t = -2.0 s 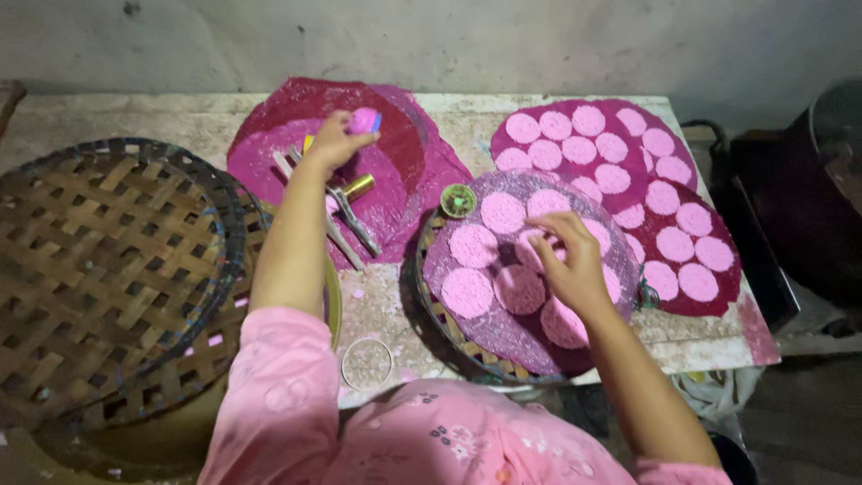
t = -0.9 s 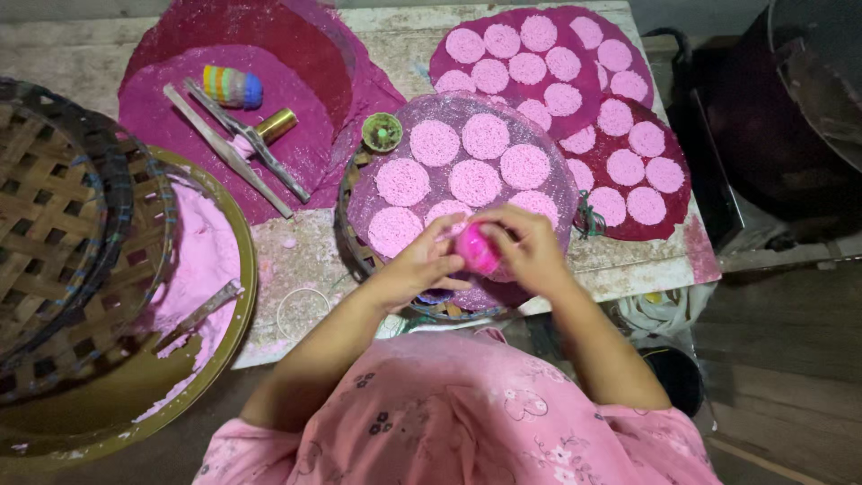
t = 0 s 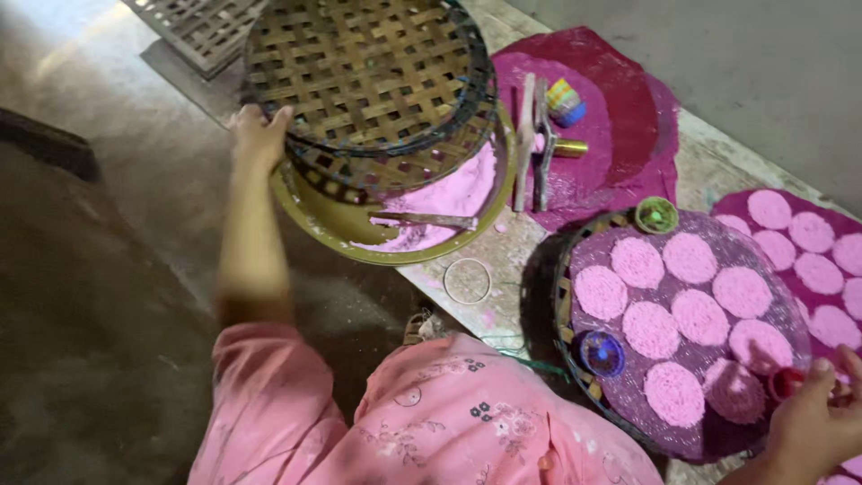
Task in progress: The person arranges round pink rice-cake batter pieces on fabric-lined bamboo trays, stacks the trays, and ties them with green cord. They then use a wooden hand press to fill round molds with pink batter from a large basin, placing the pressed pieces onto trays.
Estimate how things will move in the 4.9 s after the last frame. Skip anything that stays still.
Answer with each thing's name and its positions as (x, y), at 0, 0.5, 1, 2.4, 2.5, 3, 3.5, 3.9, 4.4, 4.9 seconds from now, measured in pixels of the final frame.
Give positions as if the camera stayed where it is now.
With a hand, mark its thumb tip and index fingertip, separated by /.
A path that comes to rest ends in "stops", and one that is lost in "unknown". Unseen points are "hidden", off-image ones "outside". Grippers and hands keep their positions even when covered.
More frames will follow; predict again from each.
light woven bamboo tray: (361, 67) (387, 35) (685, 306) (656, 333) stops
magenta cloth with pink cakes: (795, 256) (795, 256) (795, 256) (795, 256) (795, 256) (796, 276) (758, 270) (761, 274) outside outside
left hand: (286, 107)/(262, 114) (279, 37)/(276, 15) (558, 224)/(575, 202) (553, 217)/(557, 195) (617, 225)/(623, 204) (750, 232)/(746, 219) (709, 211)/(699, 206) (707, 202)/(700, 186) outside/(860, 135) (775, 125)/(749, 117)
right hand: (817, 371)/(840, 357) (805, 362)/(817, 350) (826, 460)/(800, 437) (819, 484)/outside outside outside outside outside outside outside

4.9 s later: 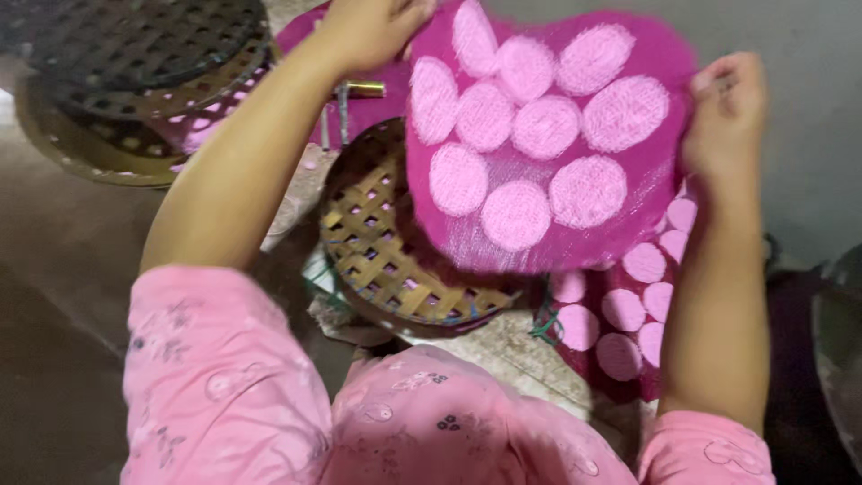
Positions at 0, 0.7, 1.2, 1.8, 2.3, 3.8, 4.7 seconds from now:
dark woven bamboo tray: (135, 30) (135, 30) (135, 30) (135, 30) (135, 30) (135, 30) (149, 5)
magenta cloth with pink cakes: (541, 141) (432, 211) (420, 200) stops
small blue plastic mold: (369, 64) (369, 64) (369, 64) (387, 56) (351, 131) (327, 236) (327, 236)
small red plastic mold: hidden hidden hidden (392, 65) (384, 149) (402, 117) (402, 117)
small green plastic mold: hidden hidden hidden (384, 57) (385, 130) (517, 308) (528, 292)
left hand: (434, 11)/(426, 11) (346, 152)/(350, 143) (374, 70)/(357, 43) (394, 75)/(384, 41) (366, 159)/(364, 53) (246, 182)/(236, 139) (55, 19)/outside
right hand: (705, 86)/(705, 86) (566, 185)/(576, 183) (566, 258)/(577, 253) (561, 289)/(569, 282) (392, 121)/(395, 108) (531, 299)/(540, 291) (570, 282)/(582, 279)

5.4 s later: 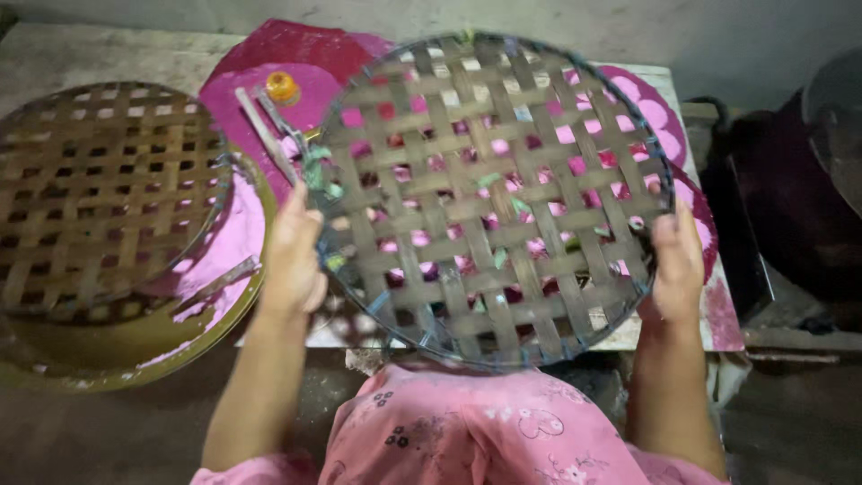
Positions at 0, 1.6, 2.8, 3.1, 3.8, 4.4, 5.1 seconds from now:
dark woven bamboo tray: (492, 199) (489, 222) stops
dark red cloth with pink cakes: (694, 222) (666, 221) (815, 2) (629, 124) (490, 206) (480, 209) (480, 209)
small orange plastic mold: (282, 89) (282, 89) (282, 89) (282, 89) (282, 89) (282, 89) (345, 98)
small yellow plastic mold: (280, 84) (280, 84) (280, 84) (280, 84) (280, 84) (280, 84) (362, 101)
green cord: hidden hidden (632, 226) (632, 226) (632, 226) (672, 245) hidden
left hand: (319, 214)/(318, 175) (606, 171)/(588, 165) unknown
right hand: (661, 223)/(648, 193) (702, 242)/(710, 238) outside (741, 40)/(739, 45) (616, 224)/(616, 201) (731, 246)/(722, 244) (696, 290)/(715, 271)

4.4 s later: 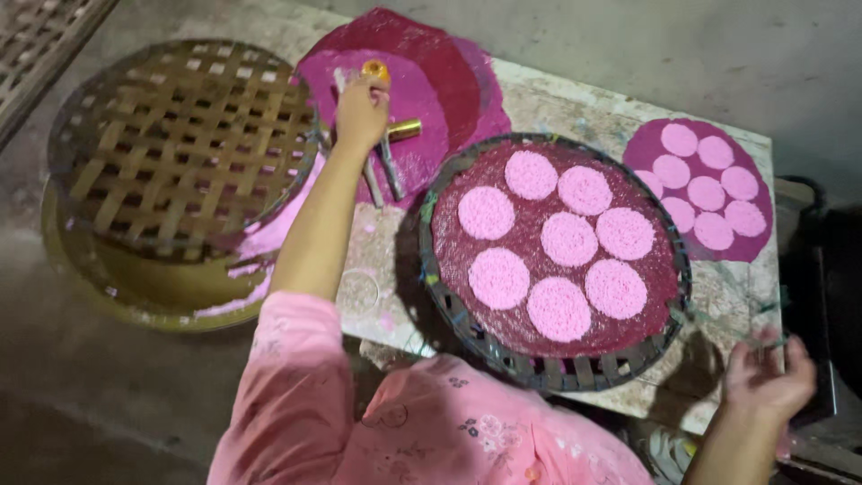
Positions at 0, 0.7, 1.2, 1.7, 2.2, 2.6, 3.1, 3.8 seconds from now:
brown woven bamboo tray: (182, 145) (182, 145) (182, 145) (182, 145) (182, 145) (182, 145) (183, 132) (559, 240)
small orange plastic mold: (374, 74) (438, 103) (507, 133) (465, 293) (500, 330) (505, 324) (505, 324) hidden
small pale green plastic mold: hidden hidden (526, 130) (472, 159) (475, 163) (475, 163) (475, 163) hidden
small yellow plastic mold: (374, 69) (453, 109) (537, 152) (477, 150) (684, 180) (673, 255) (672, 253) hidden
green cord: (734, 330) hidden hidden hidden (674, 319) stops
left hand: (386, 90)/(385, 79) (401, 106)/(392, 66) (524, 141)/(537, 110) (479, 333)/(474, 270) (513, 382)/(507, 297) (304, 248)/(286, 224) (166, 206)/(139, 195) (421, 255)/(398, 206)
right hand: (797, 346)/(787, 341) (750, 384)/(777, 371) (517, 177)/(537, 100) (470, 185)/(471, 122) (645, 207)/(680, 152) (645, 283)/(679, 232) (662, 248)/(689, 202) (705, 283)/(723, 242)

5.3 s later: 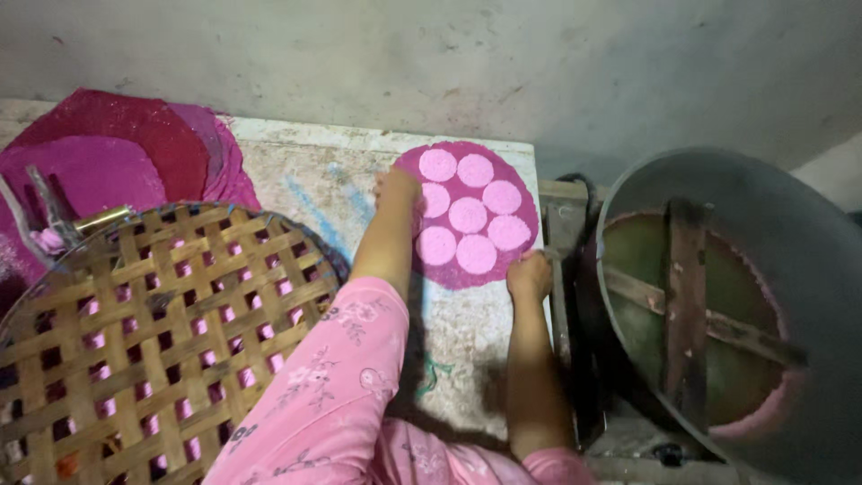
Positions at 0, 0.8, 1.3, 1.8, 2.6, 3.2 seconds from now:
purple cloth with pink cakes: (465, 216) (370, 186) (186, 293) (211, 306) (209, 323) (209, 323)
green cord: (431, 375) (431, 375) (431, 375) (431, 375) (433, 352) (439, 241)
left hand: (416, 189)/(405, 173) (319, 80)/(319, 95) outside outside outside/(94, 477) outside
right hand: (516, 257)/(524, 256) (491, 154)/(496, 149) (309, 238)/(309, 230) (354, 288)/(358, 272) (439, 361)/(411, 364) (448, 240)/(440, 238)

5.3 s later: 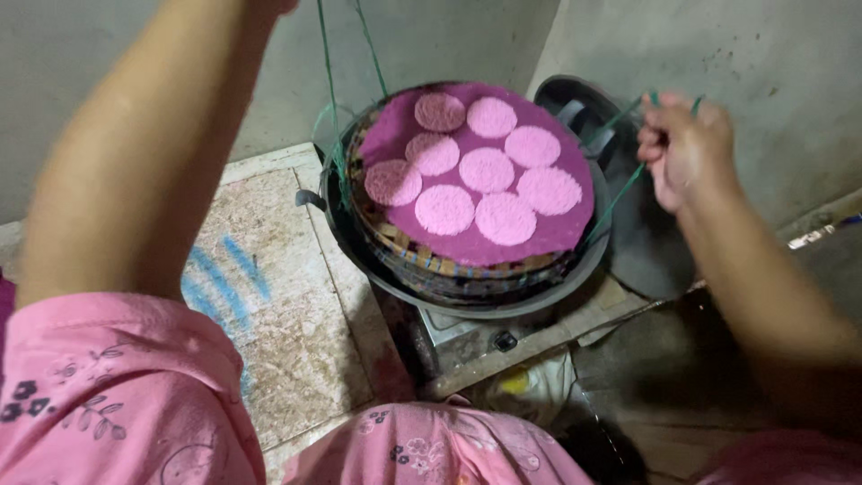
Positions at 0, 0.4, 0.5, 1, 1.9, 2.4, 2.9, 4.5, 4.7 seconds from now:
green cord: (633, 148) (645, 243) (625, 270) (574, 251) hidden hidden hidden hidden hidden
green cord: hidden (313, 78) (285, 105) (352, 197) stops
metal pot lid with red handle: (633, 189) (633, 189) (633, 189) (633, 189) (624, 162) (516, 159) (483, 181) (478, 183) (476, 184)
right hand: (656, 110)/(654, 101) (669, 232)/(663, 202) (712, 282)/(704, 256) (690, 132)/(661, 140) (756, 71)/(734, 108) (537, 57)/(578, 74) (471, 86)/(516, 100) (512, 90)/(528, 92) (504, 88)/(508, 80)

